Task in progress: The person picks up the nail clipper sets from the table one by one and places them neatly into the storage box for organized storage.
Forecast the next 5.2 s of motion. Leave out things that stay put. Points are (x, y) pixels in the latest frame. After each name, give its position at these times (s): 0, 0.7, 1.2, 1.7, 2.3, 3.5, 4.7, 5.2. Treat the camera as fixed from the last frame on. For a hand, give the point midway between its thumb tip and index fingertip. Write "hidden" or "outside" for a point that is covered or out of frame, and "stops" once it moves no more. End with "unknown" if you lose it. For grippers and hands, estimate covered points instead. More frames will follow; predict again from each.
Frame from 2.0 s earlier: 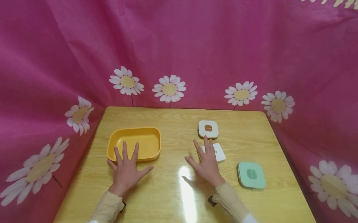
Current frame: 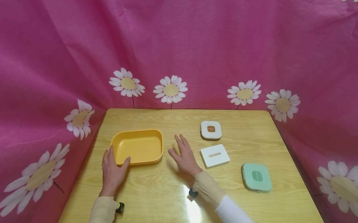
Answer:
yellow plastic storage box: (137, 147) (137, 147) (136, 148) (136, 148) (136, 148) (144, 144) (158, 136) (163, 133)
left hand: (125, 150) (120, 149) (118, 152) (117, 153) (117, 154) (126, 148) (139, 140) (145, 135)
right hand: (175, 141) (167, 141) (163, 141) (164, 142) (164, 141) (172, 139) (184, 133) (189, 130)

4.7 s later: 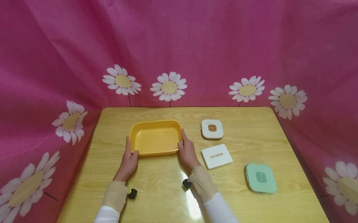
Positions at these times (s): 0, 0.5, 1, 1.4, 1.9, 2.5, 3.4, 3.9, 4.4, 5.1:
yellow plastic storage box: (156, 138) (161, 134) (166, 130) (170, 127) (173, 123) (175, 121) stops
left hand: (136, 142) (143, 136) (147, 131) (152, 127) (156, 124) (157, 122) stops
right hand: (183, 133) (189, 130) (192, 126) (196, 123) (198, 119) (199, 118) (200, 117) (200, 117) (204, 115) (211, 132)

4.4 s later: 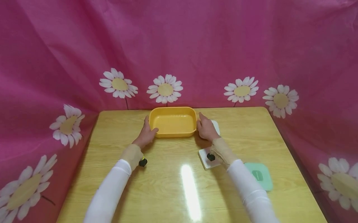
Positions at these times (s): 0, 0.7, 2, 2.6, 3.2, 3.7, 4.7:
white square nail clipper case with brown label: (211, 129) (211, 129) (208, 130) (211, 130) (211, 127) (206, 124) (192, 121)
right hand: (200, 116) (207, 132) (207, 131) (210, 130) (210, 128) (205, 125) (193, 122)

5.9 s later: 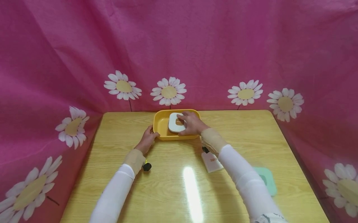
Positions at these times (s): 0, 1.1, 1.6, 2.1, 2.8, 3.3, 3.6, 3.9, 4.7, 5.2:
white square nail clipper case with brown label: (180, 123) (170, 125) (168, 126) stops
right hand: (180, 124) (171, 126) (168, 127) (168, 129) (168, 128) (168, 127) (168, 125) (169, 122) (201, 124) (214, 143)

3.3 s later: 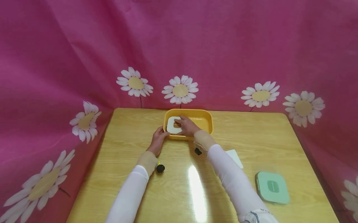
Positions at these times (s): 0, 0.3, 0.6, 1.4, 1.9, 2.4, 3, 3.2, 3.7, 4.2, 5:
right hand: (178, 126) (177, 124) (180, 121) (213, 125) (225, 145) (225, 161) (225, 161) (225, 161) (224, 162) (225, 162) (224, 158)

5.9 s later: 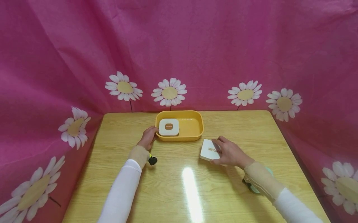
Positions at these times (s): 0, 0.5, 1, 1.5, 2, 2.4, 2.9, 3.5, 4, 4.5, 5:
white rectangular manicure case: (214, 151) (212, 147) (210, 143) (206, 138) (205, 133) (202, 130) (195, 127) (191, 124) (190, 121) (188, 123) (188, 124)
right hand: (212, 149) (211, 145) (209, 141) (205, 137) (205, 132) (201, 130) (196, 128) (193, 125) (190, 122) stops

